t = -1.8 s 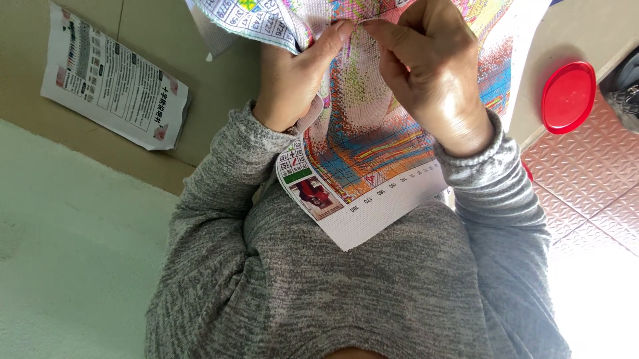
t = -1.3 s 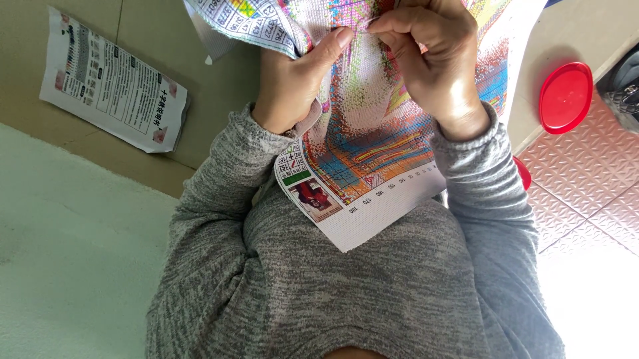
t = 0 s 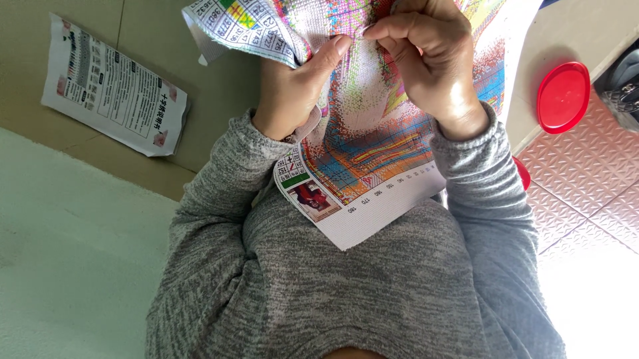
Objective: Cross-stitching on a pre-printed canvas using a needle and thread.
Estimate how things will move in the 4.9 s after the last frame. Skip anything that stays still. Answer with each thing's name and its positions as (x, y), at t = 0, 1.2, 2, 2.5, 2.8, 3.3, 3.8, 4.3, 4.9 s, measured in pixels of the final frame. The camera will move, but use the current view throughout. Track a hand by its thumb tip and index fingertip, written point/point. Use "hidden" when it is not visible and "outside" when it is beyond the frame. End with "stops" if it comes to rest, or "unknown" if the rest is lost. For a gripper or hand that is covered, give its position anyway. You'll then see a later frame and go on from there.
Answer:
printed cross-stitch canvas: (369, 102) (371, 102) (371, 101) (372, 110) (360, 120) (378, 103) stops
needle with pale thread: (358, 38) (360, 40) (360, 40) (353, 43) (461, 82) (628, 142) (452, 149) (370, 51) (368, 54)
left hand: (346, 49)/(333, 30) (347, 50)/(337, 35) (347, 51)/(339, 31) (345, 54)/(337, 42) (326, 61)/(323, 50) (349, 58)/(339, 43) (357, 59)/(347, 64) (353, 59)/(345, 52) (353, 60)/(339, 63)
right hand: (382, 32)/(370, 35) (371, 34)/(368, 39) (372, 33)/(368, 39) (366, 49)/(360, 33) (353, 76)/(351, 58) outside (500, 144)/(528, 95) (390, 60)/(381, 52) (391, 66)/(379, 52)

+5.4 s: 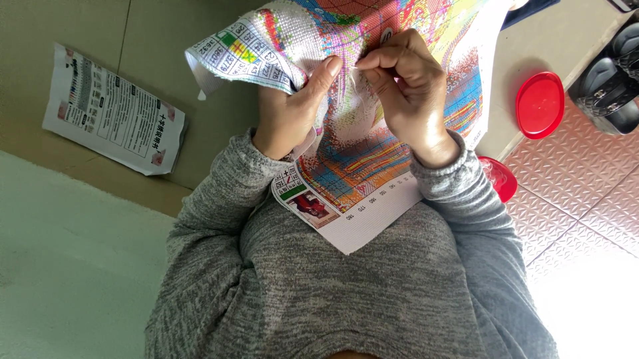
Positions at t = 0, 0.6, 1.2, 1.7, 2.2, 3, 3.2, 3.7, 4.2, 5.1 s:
left hand: (338, 70)/(329, 58) (339, 75)/(334, 62) (326, 76)/(316, 64) (331, 76)/(335, 61) (338, 78)/(329, 68) (339, 82)/(328, 68) (340, 81)/(323, 64) (338, 73)/(328, 59) stops
right hand: (365, 67)/(360, 67) (361, 70)/(361, 69) (341, 51)/(342, 44) unknown

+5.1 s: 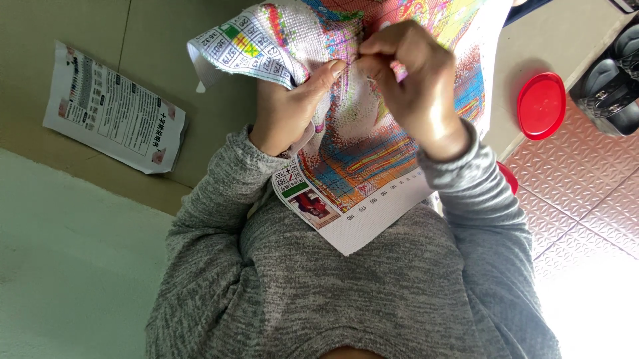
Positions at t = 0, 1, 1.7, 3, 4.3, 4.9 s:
needle with pale thread: (353, 61) hidden (350, 79) hidden (354, 48) (376, 70)
left hand: (340, 75)/(328, 62) (340, 71)/(340, 65) (333, 90)/(321, 66) (328, 64)/(322, 57) (332, 64)/(327, 65) (353, 81)/(341, 42)
right hand: (366, 59)/(365, 52) outside (357, 85)/(356, 83) unknown

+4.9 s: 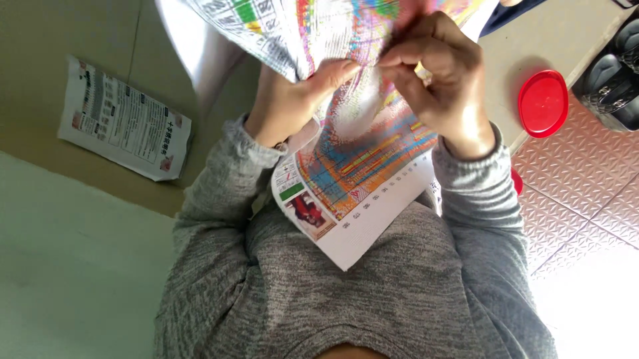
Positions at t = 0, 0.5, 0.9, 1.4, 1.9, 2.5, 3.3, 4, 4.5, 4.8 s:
needle with pale thread: (372, 66) (363, 53) (363, 54) (357, 56) (391, 90) (493, 265) (358, 60) stops
left hand: (349, 78)/(337, 39) (347, 59)/(336, 55) (347, 61)/(337, 44) (343, 64)/(340, 54) (342, 62)/(327, 43) (342, 65)/(328, 37) (344, 66)/(324, 41) (343, 70)/(325, 51) (343, 69)/(327, 53) (341, 69)/(329, 60)
right hand: (387, 69)/(386, 62) (373, 48)/(371, 50) (370, 48)/(370, 52) (363, 54)/(373, 50) (409, 81)/(412, 93) (540, 302)/(544, 306) (381, 68)/(368, 60) (376, 60)/(370, 61) (370, 57)/(367, 61) (370, 58)/(367, 62)

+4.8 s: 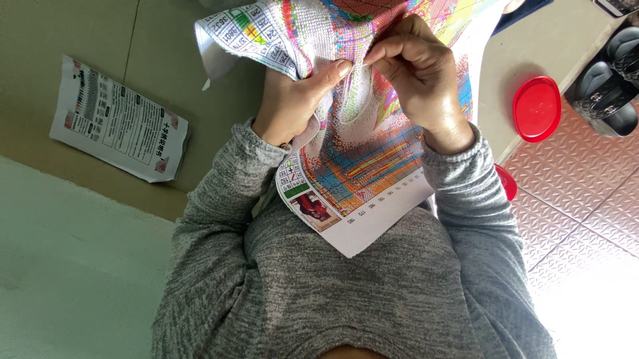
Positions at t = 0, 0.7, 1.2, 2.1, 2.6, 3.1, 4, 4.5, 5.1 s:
needle with pale thread: (360, 65) (382, 118) (443, 272) (359, 68) (358, 68) (359, 69) (362, 69) (344, 76) (366, 76)
left hand: (343, 70)/(331, 60) (342, 70)/(326, 45) (344, 67)/(330, 37) (344, 76)/(331, 67) (345, 75)/(330, 57) (346, 76)/(330, 54) (345, 76)/(338, 71) (344, 78)/(331, 77) (347, 73)/(334, 42)
right hand: (371, 59)/(369, 63) (396, 128)/(400, 127) (465, 248)/(454, 235) (381, 79)/(367, 68) (382, 81)/(367, 69) (380, 79)/(368, 69) (373, 64)/(370, 66) (358, 76)/(356, 75) (555, 292)/(541, 290)

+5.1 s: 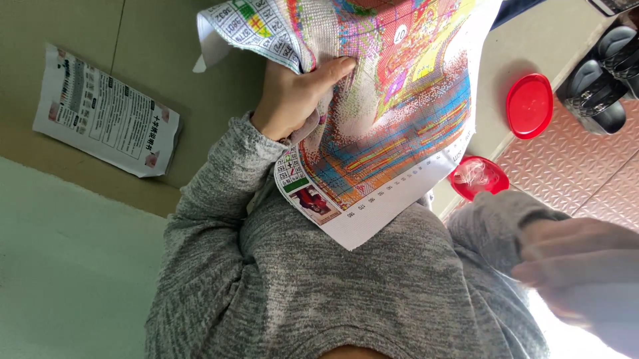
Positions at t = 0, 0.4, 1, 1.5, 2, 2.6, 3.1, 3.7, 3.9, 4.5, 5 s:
needle with pale thread: (367, 74) (382, 74) (364, 64) (362, 65) (366, 67) (365, 67) (366, 66) (365, 68) (365, 67) (514, 91) hidden
left hand: (347, 70)/(335, 37) (351, 68)/(334, 57) (351, 73)/(336, 46) (352, 74)/(336, 46) (351, 79)/(336, 48) (350, 74)/(339, 58) (350, 78)/(336, 55) (349, 78)/(340, 58) (348, 78)/(337, 58) (347, 75)/(334, 54) (349, 71)/(337, 50)
right hand: (547, 291)/(534, 289) (392, 77)/(390, 76) (384, 74)/(374, 65) (384, 78)/(374, 66) (381, 70)/(378, 65) (376, 61)/(373, 61) (382, 63)/(376, 63) (374, 63)/(373, 63) (374, 62)/(379, 64) (564, 100)/(555, 103) (551, 222)/(573, 244)

